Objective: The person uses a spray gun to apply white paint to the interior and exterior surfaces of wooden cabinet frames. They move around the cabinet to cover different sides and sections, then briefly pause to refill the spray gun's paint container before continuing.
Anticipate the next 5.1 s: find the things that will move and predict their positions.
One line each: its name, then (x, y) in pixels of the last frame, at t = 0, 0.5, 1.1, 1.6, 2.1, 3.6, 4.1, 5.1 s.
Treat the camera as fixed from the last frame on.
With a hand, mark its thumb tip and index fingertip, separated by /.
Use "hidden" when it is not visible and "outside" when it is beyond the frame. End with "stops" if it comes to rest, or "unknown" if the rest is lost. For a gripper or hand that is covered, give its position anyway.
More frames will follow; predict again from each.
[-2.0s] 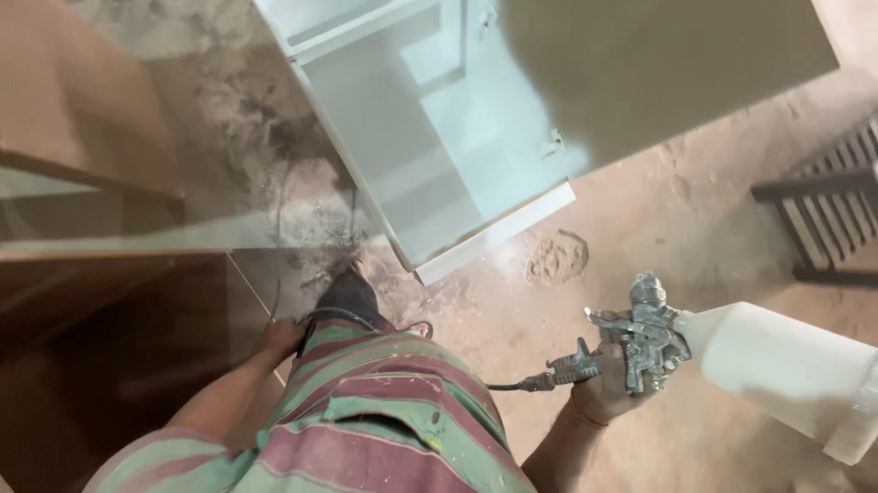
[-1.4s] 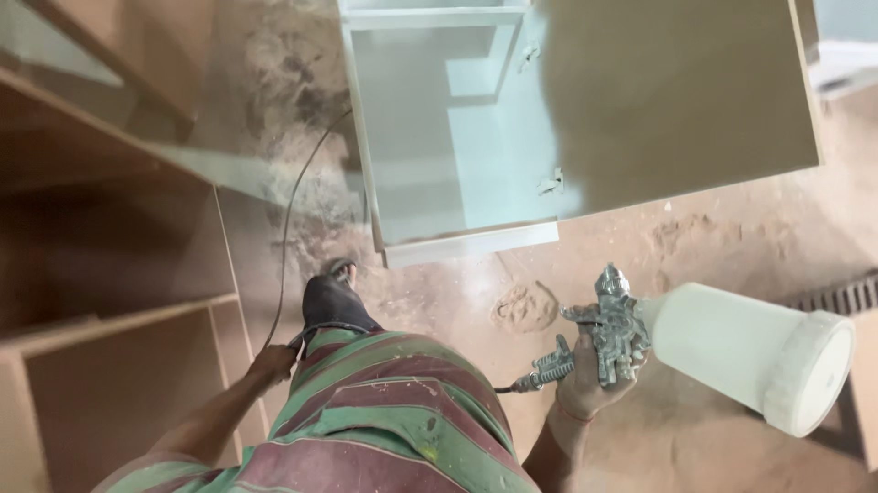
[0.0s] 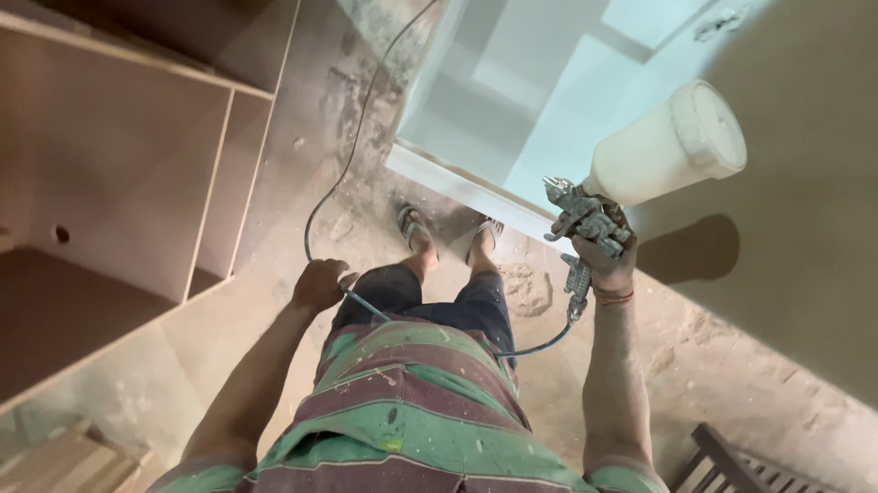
spray gun with white paint cup: (606, 185) (568, 137) (605, 143) (574, 162) (591, 94) (597, 82) (627, 33) outside
thin blue air hose: (350, 293) (381, 307) (386, 304) (379, 302) (368, 319) (367, 312) (368, 313) (363, 302)
left hand: (365, 272)/(353, 269) (404, 287)/(389, 286) (405, 283)/(391, 286) (396, 280)/(382, 278) (383, 292)/(371, 288) (377, 290)/(368, 283) (380, 290)/(371, 287) (375, 280)/(367, 280)
right hand: (576, 240)/(584, 201) (553, 180)/(554, 156) (585, 202)/(587, 164) (559, 215)/(563, 182) (559, 129)/(567, 115) (562, 126)/(577, 99) (583, 63)/(607, 40) (613, 18)/outside

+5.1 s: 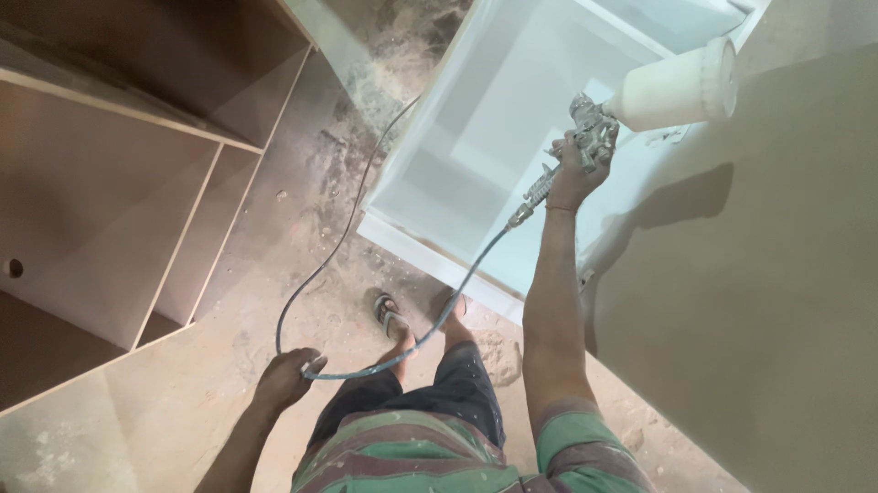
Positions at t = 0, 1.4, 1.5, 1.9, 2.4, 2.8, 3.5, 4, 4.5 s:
spray gun with white paint cup: (617, 112) (605, 119) (588, 150) (542, 277) (556, 220) (599, 163) (617, 192) (501, 204) (331, 100)
thin blue air hose: (316, 375) (321, 378) (322, 382) (320, 351) (250, 314) (265, 301) (267, 255) (261, 216) outside
left hand: (330, 353)/(324, 350) (338, 355)/(329, 355) (338, 360)/(327, 357) (330, 339)/(322, 334) (259, 296)/(252, 289) (283, 274)/(278, 270) (279, 229)/(272, 232) (235, 204)/(249, 180) (252, 134)/(287, 32)
right hand: (569, 132)/(607, 112) (559, 141)/(592, 119) (548, 179)/(572, 156) (515, 324)/(523, 295) (509, 242)/(547, 221) (543, 184)/(584, 165) (556, 207)/(601, 192) (427, 223)/(486, 210) (305, 169)/(341, 138)

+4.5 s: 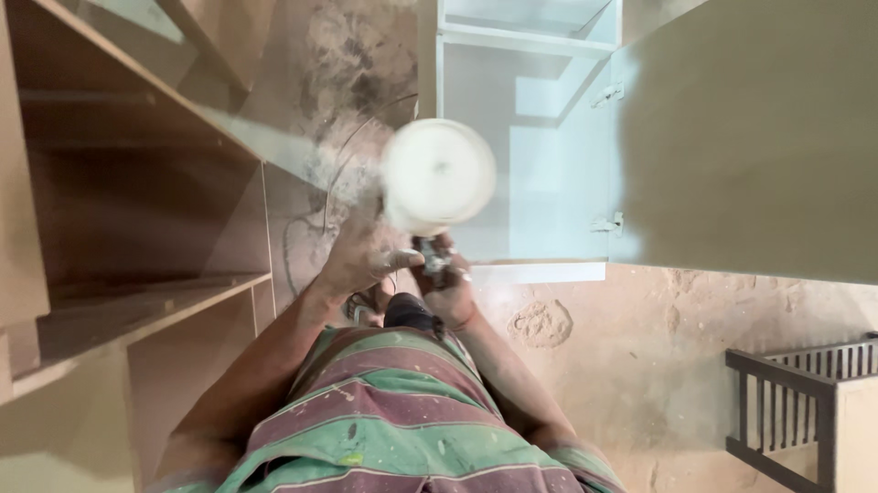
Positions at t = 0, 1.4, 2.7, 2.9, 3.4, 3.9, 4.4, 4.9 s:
spray gun with white paint cup: (434, 205) (464, 92) (301, 114) (279, 117) (284, 117) (284, 119) (282, 109) (311, 32)
left hand: (424, 259)/(400, 178) (434, 123)/(429, 6) unknown
right hand: (423, 263)/(426, 227) (446, 147)/(433, 135) (484, 46)/(439, 32) (485, 52)/(442, 35) (489, 57)/(443, 39) (502, 73)/(463, 45) (487, 79)/(481, 79) (443, 85)/(436, 80)

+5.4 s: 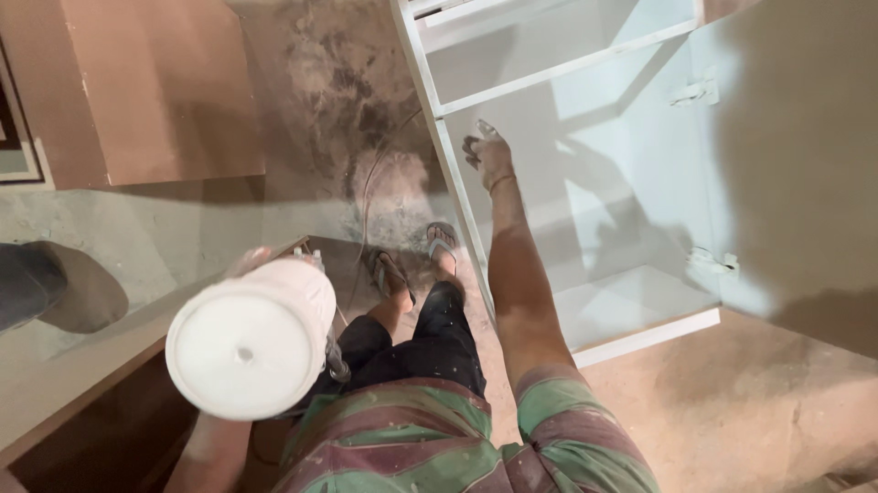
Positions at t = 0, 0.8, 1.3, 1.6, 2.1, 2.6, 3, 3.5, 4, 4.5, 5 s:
spray gun with white paint cup: (272, 318) (283, 311) (277, 307) (272, 303) (279, 294) (345, 300) (455, 315) outside (720, 267) (702, 210) (686, 257)
thin blue air hose: (366, 205) (366, 205) (366, 205) (366, 205) (366, 205) (366, 205) (366, 205) (449, 361) (427, 402) (431, 428) (435, 409)
left hand: (288, 280)/(236, 236) (301, 284)/(248, 242) (300, 283)/(245, 237) (299, 274)/(244, 225) (311, 268)/(261, 208) (395, 305)/(348, 223) (405, 447)/(370, 348) (455, 413)/(453, 394) (465, 417)/(444, 407) (468, 434)/(446, 418) (470, 412)/(445, 396)
right hand: (462, 127)/(470, 93) (450, 135)/(445, 96) (489, 140)/(494, 120) (494, 218)/(498, 214) (395, 341)/(407, 287) (365, 344)/(386, 283) (430, 341)/(413, 315) (779, 353)/outside (689, 324)/(692, 291) (664, 259)/(669, 238) (664, 306)/(674, 262)

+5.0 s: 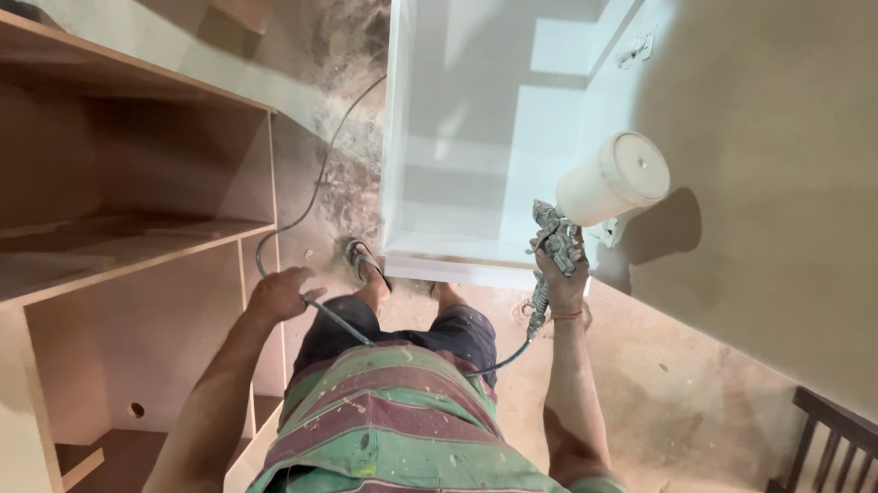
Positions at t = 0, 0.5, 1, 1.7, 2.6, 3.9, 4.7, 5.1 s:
spray gun with white paint cup: (576, 212) (545, 217) (504, 212) (495, 104) (457, 272) (449, 283) (450, 161) (404, 294)
thin blue air hose: (316, 305) (276, 252) (245, 189) (222, 113) (307, 160) (284, 140) (240, 31) (267, 35)
left hand: (330, 287)/(317, 268) (282, 230)/(276, 210) (242, 165)/(237, 148) (228, 78)/(224, 65) (299, 143)/(314, 126) (286, 135)/(298, 120) (257, 17)/(255, 2) (279, 25)/(283, 13)
right hand: (539, 250)/(566, 217) (499, 247)/(535, 221) (452, 240)/(496, 217) (439, 129)/(481, 105) (398, 288)/(445, 283) (396, 290)/(441, 288) (398, 166)/(443, 171) (368, 265)/(399, 291)

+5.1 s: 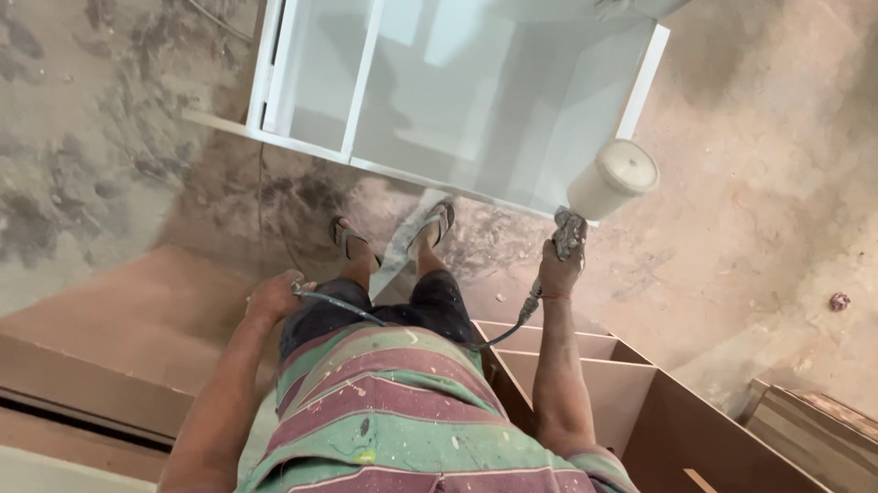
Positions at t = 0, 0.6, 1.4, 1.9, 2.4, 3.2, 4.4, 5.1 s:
spray gun with white paint cup: (584, 208) (461, 150) (544, 190) (470, 152) (575, 186) (504, 144) (515, 132) (518, 124)
thin blue air hose: (310, 294) (247, 287) (280, 288) (257, 283) (291, 286) (261, 287) (258, 284) (263, 273)
left hand: (322, 278)/(306, 274) (260, 264)/(241, 261) (300, 270)/(284, 262) (274, 262)/(257, 263) (312, 270)/(295, 254) (280, 265)/(261, 256) (280, 263)/(260, 253) (285, 243)/(268, 238)
right hand: (549, 236)/(580, 212) (435, 190)/(444, 167) (507, 217)/(527, 196) (443, 190)/(469, 155) (538, 210)/(579, 188) (470, 181)/(497, 151) (480, 158)/(501, 134) (485, 164)/(496, 141)

